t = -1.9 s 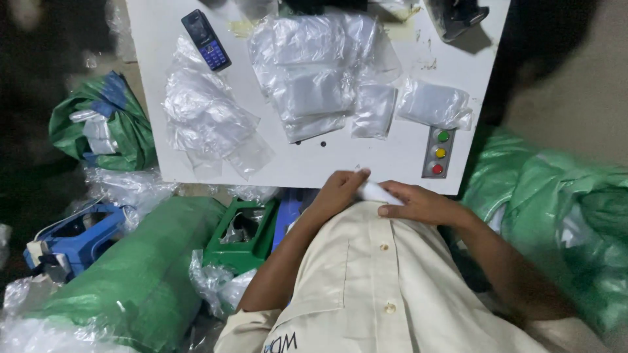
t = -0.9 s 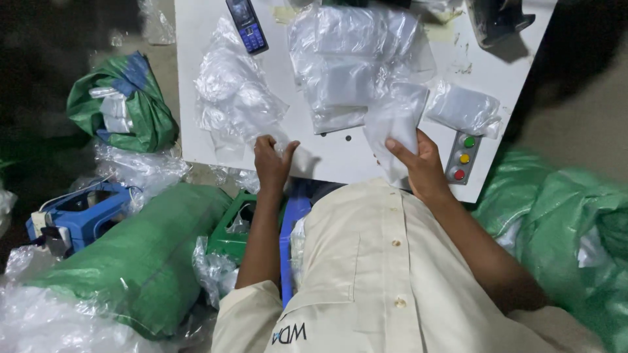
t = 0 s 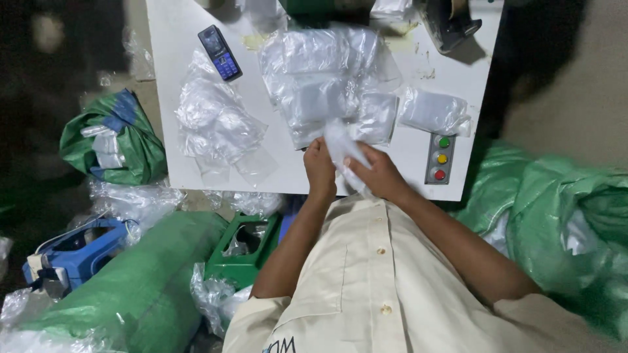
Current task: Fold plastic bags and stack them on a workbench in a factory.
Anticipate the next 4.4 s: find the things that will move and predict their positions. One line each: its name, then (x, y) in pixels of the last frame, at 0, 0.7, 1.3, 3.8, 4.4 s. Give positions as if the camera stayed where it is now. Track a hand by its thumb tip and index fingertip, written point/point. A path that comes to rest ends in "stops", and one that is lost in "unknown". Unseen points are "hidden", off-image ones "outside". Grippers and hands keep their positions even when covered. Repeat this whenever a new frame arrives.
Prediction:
bundle of clear plastic bags: (345, 155) (355, 159) (346, 148) (341, 102) (335, 101)
clear plastic sleeve: (332, 167) (349, 154) (342, 143) hidden hidden
left hand: (328, 135)/(335, 143) (342, 137)/(344, 144) (383, 155)/(378, 152) (364, 116)/(361, 94) (362, 129)/(355, 107)
right hand: (351, 159)/(346, 145) (354, 170)/(351, 161) (358, 160)/(357, 159) unknown

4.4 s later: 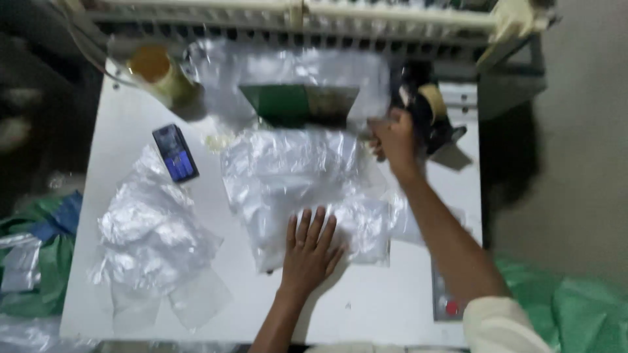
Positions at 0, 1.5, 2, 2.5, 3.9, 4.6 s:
bundle of clear plastic bags: (309, 211) (345, 203) stops
small packet of plastic bags: (363, 231) (360, 253) (382, 269) (374, 280) (375, 260) (406, 271)
left hand: (345, 247)/(335, 218) (314, 294)/(315, 273) (378, 281)/(377, 259) (362, 274)/(360, 264) (378, 279)/(379, 278) (392, 277)/(384, 269)
right hand: (374, 119)/(388, 117) (377, 246)/(380, 241) (385, 265)/(386, 254) (377, 311)/(373, 287) (463, 151)/(474, 162) (397, 283)/(400, 250)

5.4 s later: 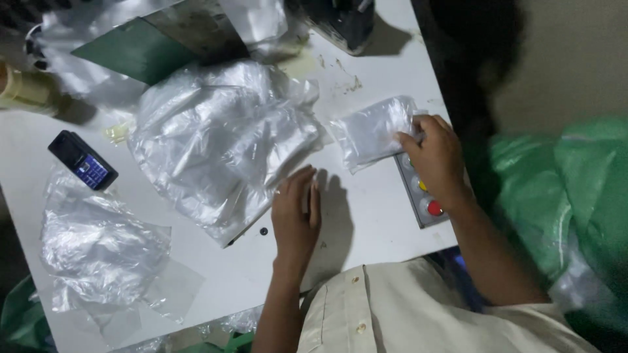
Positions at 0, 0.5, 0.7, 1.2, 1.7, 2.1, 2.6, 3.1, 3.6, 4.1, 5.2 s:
wrapped packet of plastic bags: (379, 131) (337, 199) (329, 206) (344, 228) (342, 232) (345, 127) stops
stack of clear plastic bags: (83, 64) (83, 64) (83, 64) (83, 64) (83, 64) (83, 64) (89, 55) (39, 101) (294, 205) (281, 227) (281, 227)
stack of clear plastic bags: (257, 22) (257, 22) (257, 22) (257, 22) (257, 22) (257, 22) (251, 9) (290, 13) (370, 121) (346, 274) (313, 239)
left hand: (317, 183)/(315, 171) (325, 193)/(320, 174) (322, 194)/(311, 181) (330, 224)/(326, 221) (329, 222)/(324, 208) (93, 134)/(100, 124) (71, 45)/(84, 65) (79, 121)/(51, 131) (279, 203)/(238, 186) (339, 296)/(318, 321) (302, 250)/(302, 241)
right hand: (392, 139)/(412, 125) (341, 193)/(336, 179) (338, 230)/(329, 199) (347, 229)/(343, 217) (343, 212)/(338, 205) (303, 61)/(314, 39) outside (313, 42)/(340, 14) (389, 137)/(407, 106) (373, 258)/(359, 232) (327, 246)/(318, 232)

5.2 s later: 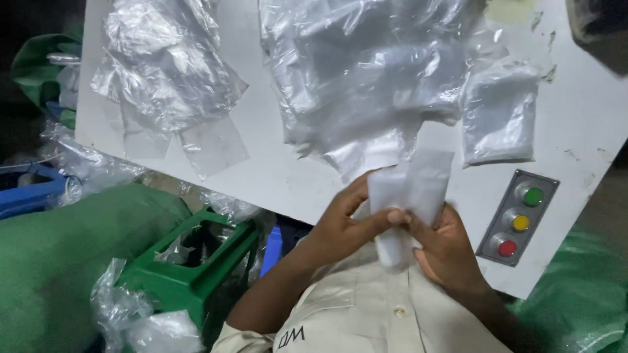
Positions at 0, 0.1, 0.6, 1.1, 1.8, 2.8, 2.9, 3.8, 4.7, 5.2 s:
stack of clear plastic bags: (368, 147) (368, 147) (368, 147) (368, 147) (368, 147) (368, 147) (368, 147) (390, 137) (422, 198) (441, 180)
stack of clear plastic bags: (410, 201) (437, 185) (448, 179) (440, 179) (405, 184) (416, 163) (451, 156) (478, 127) stops
clear plastic sleeve: (213, 147) (213, 147) (212, 138) (204, 149) (366, 176) (410, 163) (447, 156) (482, 128) stops
left hand: (392, 203)/(396, 196) (338, 181)/(333, 174) (225, 153)/(212, 159) (233, 162)/(221, 160) (355, 152)/(367, 167) (477, 234)/(473, 222) (465, 232)/(460, 223) (390, 161)/(362, 152) (383, 192)/(368, 178) (236, 97)/(228, 100)
right hand: (402, 213)/(399, 194) (415, 202)/(416, 185) (434, 192)/(439, 171) (432, 192)/(442, 170) (404, 196)/(405, 185) (420, 219)/(418, 218) (454, 212)/(458, 209) (400, 181)/(437, 143) (422, 213)/(417, 200) (419, 202)/(417, 176)

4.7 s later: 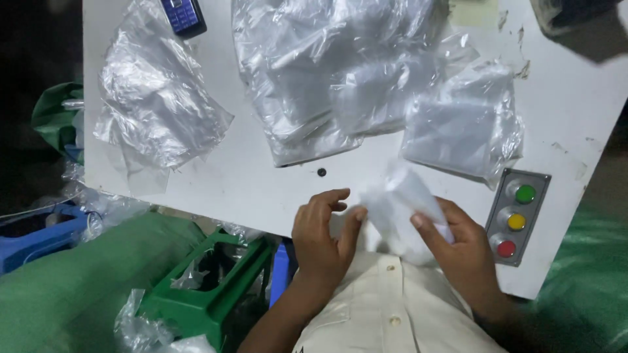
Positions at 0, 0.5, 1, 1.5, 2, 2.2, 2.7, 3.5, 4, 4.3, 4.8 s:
stack of clear plastic bags: (407, 211) (419, 195) (445, 191) (413, 190) (406, 211) (414, 221) (420, 168) (385, 204) (377, 203) (387, 222) (387, 218)
clear plastic sleeve: (196, 123) (194, 125) (230, 120) (361, 201) (395, 194) (401, 209) (414, 168) (383, 205) (375, 204) (384, 223) (385, 219)
left hand: (364, 211)/(351, 198) (219, 138)/(212, 141) (225, 134)/(226, 131) (340, 172)/(352, 187) (397, 190)/(393, 194) (398, 196)/(394, 196) (395, 194)/(394, 174) (377, 194)/(369, 187) (366, 193)/(362, 188) (372, 213)/(371, 198) (372, 203)/(363, 197)
right hand: (410, 225)/(406, 212) (404, 216)/(402, 189) (421, 203)/(424, 182) (398, 202)/(408, 183) (394, 221)/(388, 212) (404, 203)/(409, 174) (444, 182)/(446, 162) (381, 232)/(392, 200) (378, 238)/(377, 211) (388, 217)/(391, 200) (390, 202)/(394, 194)

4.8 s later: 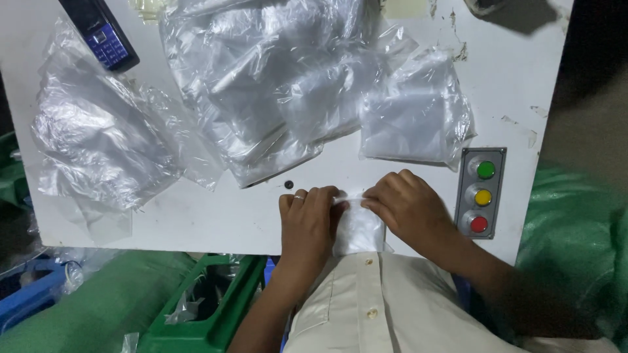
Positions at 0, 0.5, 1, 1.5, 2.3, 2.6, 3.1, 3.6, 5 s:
stack of clear plastic bags: (358, 224) (350, 202) (352, 194) (368, 187) hidden hidden hidden hidden hidden
stack of clear plastic bags: (407, 127) (407, 127) (407, 127) (407, 127) (427, 127) (374, 166) (380, 187) (382, 215) (360, 172)
clear plastic sleeve: (412, 127) (412, 127) (412, 127) (412, 127) (428, 127) (374, 166) (381, 187) (382, 215) (360, 172)
clear plastic sleeve: (358, 224) (350, 202) (352, 194) (368, 187) hidden hidden hidden hidden hidden
left hand: (346, 207)/(336, 202) (348, 227)/(341, 232) (356, 216)/(353, 223) (386, 204)/(379, 214) (430, 145)/(448, 134) (381, 170)/(374, 152) (380, 188)/(374, 180) (381, 210)/(375, 199) (369, 193)/(369, 197)
right hand: (363, 203)/(366, 193) (537, 13)/(569, 1) outside (410, 182)/(408, 202) (551, 255)/(575, 245) (557, 240)/(598, 228) (394, 214)/(403, 180) (394, 208)/(393, 195) outside

